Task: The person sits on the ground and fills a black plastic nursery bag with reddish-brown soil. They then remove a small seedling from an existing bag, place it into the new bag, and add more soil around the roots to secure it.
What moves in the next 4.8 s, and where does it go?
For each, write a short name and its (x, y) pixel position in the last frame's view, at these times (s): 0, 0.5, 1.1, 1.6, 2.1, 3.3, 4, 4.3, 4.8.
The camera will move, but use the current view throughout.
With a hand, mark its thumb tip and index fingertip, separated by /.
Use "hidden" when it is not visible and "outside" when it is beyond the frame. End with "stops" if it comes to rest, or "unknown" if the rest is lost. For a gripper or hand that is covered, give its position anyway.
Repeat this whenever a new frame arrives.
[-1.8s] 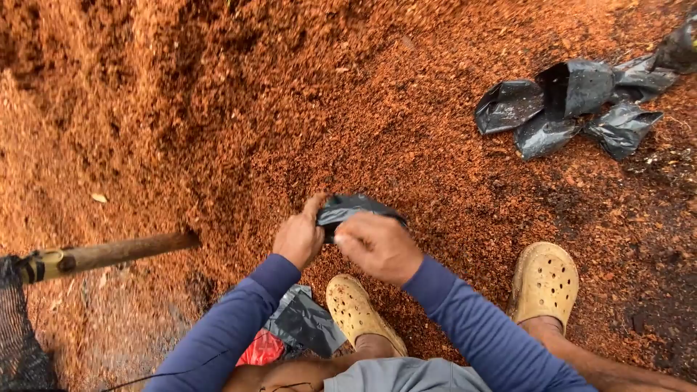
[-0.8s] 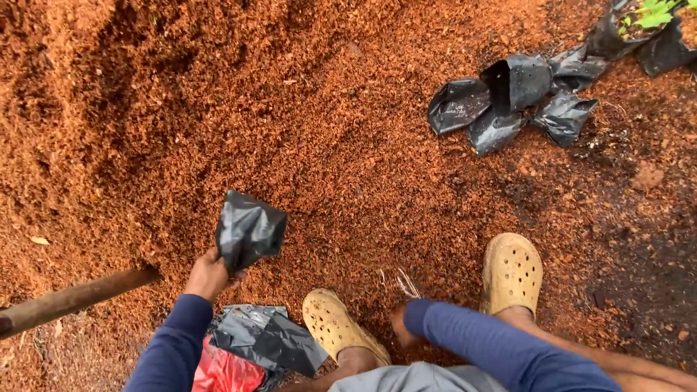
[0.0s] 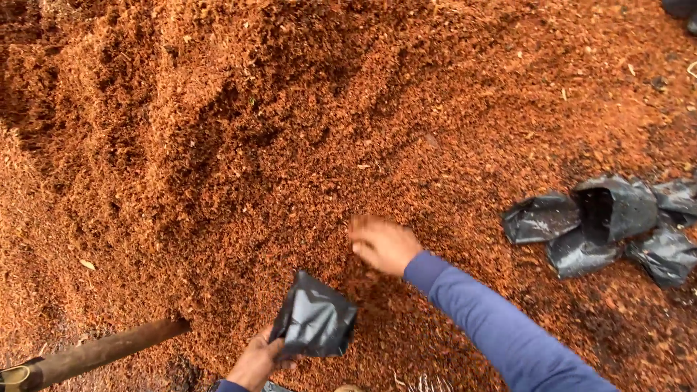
black plastic nursery bag: (316, 318) (335, 331) (338, 357) (359, 358) (382, 327) (396, 315) (394, 327) stops
left hand: (284, 340)/(295, 329) (308, 338)/(318, 321) (308, 351)/(325, 336) (335, 351)/(342, 342) (359, 323)/(362, 307) (358, 334)/(362, 316) (377, 373)/(382, 340) (378, 373)/(386, 350) (380, 364)/(386, 349)
right hand: (353, 247)/(350, 235) (274, 116)/(294, 86) (308, 289)/(303, 255) (404, 316)/(399, 280) (399, 313)/(396, 274) (392, 320)/(397, 320) (440, 256)/(449, 269) (434, 194)/(445, 170) (454, 266)/(453, 245)

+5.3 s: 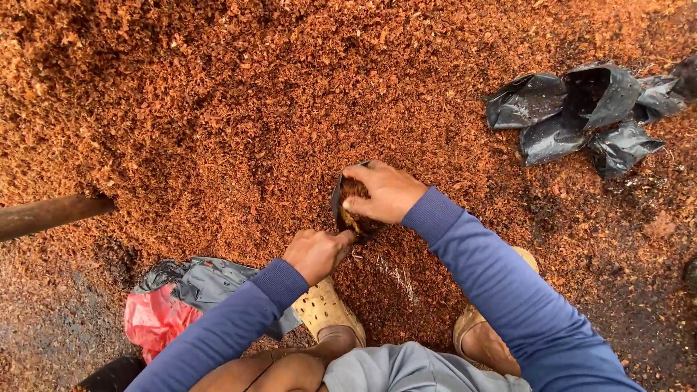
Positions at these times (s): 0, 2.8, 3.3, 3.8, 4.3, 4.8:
green seedling with root ball: hidden outside outside (674, 217) (510, 196) (487, 203)
small wet black plastic nursery bag: hidden outside outside (641, 216) (510, 208) (469, 213)
right hand: (346, 206)/(347, 176) outside outside (687, 247)/(655, 233) (562, 218)/(546, 242) (537, 240)/(539, 254)

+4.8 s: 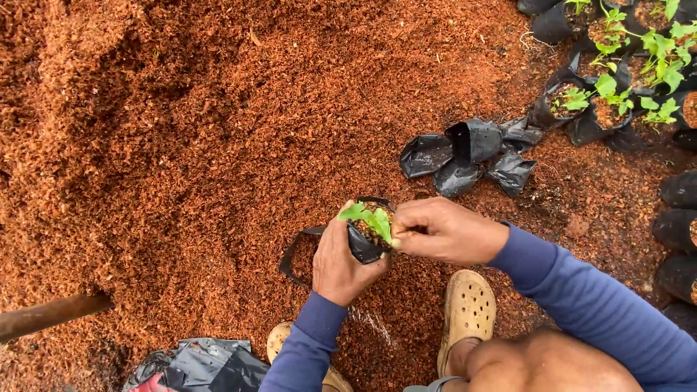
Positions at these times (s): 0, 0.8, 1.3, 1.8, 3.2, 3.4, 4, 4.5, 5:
green seedling with root ball: (370, 222) (355, 247) (360, 240) (358, 209) (330, 179) (338, 176) (347, 187) (341, 192) (346, 196)
small wet black plastic nursery bag: (367, 235) (373, 258) (375, 249) (383, 226) (367, 197) (378, 206) stops
left hand: (387, 253)/(354, 205) (383, 300)/(359, 233) (387, 285)/(363, 228) (406, 238)/(359, 199) (357, 197)/(344, 190) (347, 197)/(352, 190) (346, 198)/(366, 201) (348, 201)/(367, 199) (346, 200)/(373, 198)
right hand: (399, 237)/(405, 247) (388, 206)/(388, 208) (398, 216)/(399, 219) (381, 205)/(370, 187) (376, 240)/(380, 179) (390, 216)/(386, 177) (401, 215)/(399, 173) (404, 205)/(409, 187) (402, 198)/(396, 199)

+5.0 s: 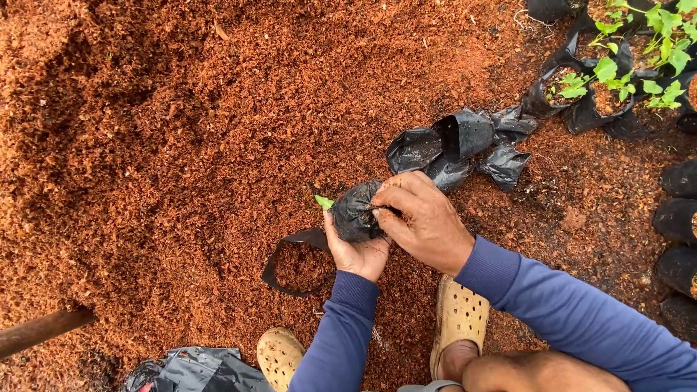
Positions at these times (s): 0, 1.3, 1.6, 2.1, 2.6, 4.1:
green seedling with root ball: (326, 203) (360, 218) (358, 209) (374, 212) (378, 214) (368, 228)
small wet black plastic nursery bag: (360, 211) (433, 113) (422, 87) stops
left hand: (327, 206)/(357, 201) (331, 212)/(348, 203) (344, 200)/(354, 196) (375, 207)/(365, 197) (375, 214)/(372, 205) (359, 229)/(353, 227)
right hand: (382, 207)/(375, 208) (457, 96)/(470, 71) (367, 234)/(364, 181) (393, 219)/(383, 187) (407, 215)/(398, 188) (638, 149)/(686, 153)

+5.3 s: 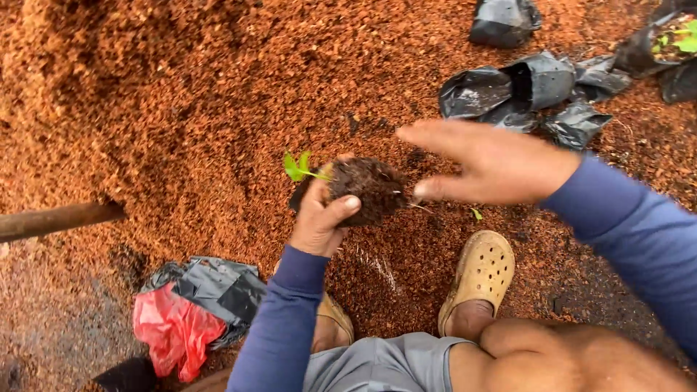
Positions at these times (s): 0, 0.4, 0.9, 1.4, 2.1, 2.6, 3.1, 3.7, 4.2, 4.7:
black plastic nursery bag: hidden (325, 180) (340, 183) (338, 182) (334, 191) (334, 191) (330, 194) (325, 199) (327, 200) (331, 195)
green seedling with root ball: (348, 187) (234, 191) (250, 181) (261, 193) (315, 195) (336, 198) (341, 215) (340, 209) (337, 199) (344, 201)
left hand: (363, 206)/(348, 156) (243, 216)/(213, 175) (253, 193)/(225, 155) (270, 203)/(247, 173) (335, 209)/(311, 176) (344, 214)/(332, 185) (343, 230)/(325, 207) (333, 214)/(318, 191) (310, 205)/(312, 186) (311, 190)/(311, 179)
right hand: (411, 189)/(395, 135) (330, 209)/(330, 203) (323, 199)/(322, 199) (321, 197)/(321, 190) (378, 167)/(375, 148) (371, 184)/(368, 167) (310, 205)/(302, 193) (343, 205)/(330, 188) (342, 212)/(334, 183) (343, 212)/(329, 195)

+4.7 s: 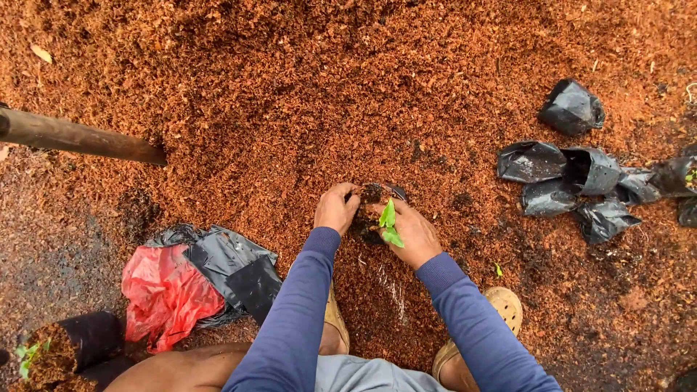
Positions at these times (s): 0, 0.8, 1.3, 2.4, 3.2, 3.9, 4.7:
green seedling with root ball: (383, 218) (374, 215) (378, 221) (388, 208) (381, 214) (368, 223) (369, 222)
left hand: (353, 198)/(354, 187) (352, 195)/(354, 188) (350, 194)/(354, 192) (345, 211)/(346, 227) (359, 230)/(358, 242) (367, 217)/(366, 200) (362, 223)/(364, 211)
right hand: (383, 229)/(374, 208) (384, 227)/(374, 211) (382, 199)/(386, 182) (381, 215)/(406, 203) (374, 234)/(393, 203) (380, 229)/(378, 222) (372, 189)/(372, 185)

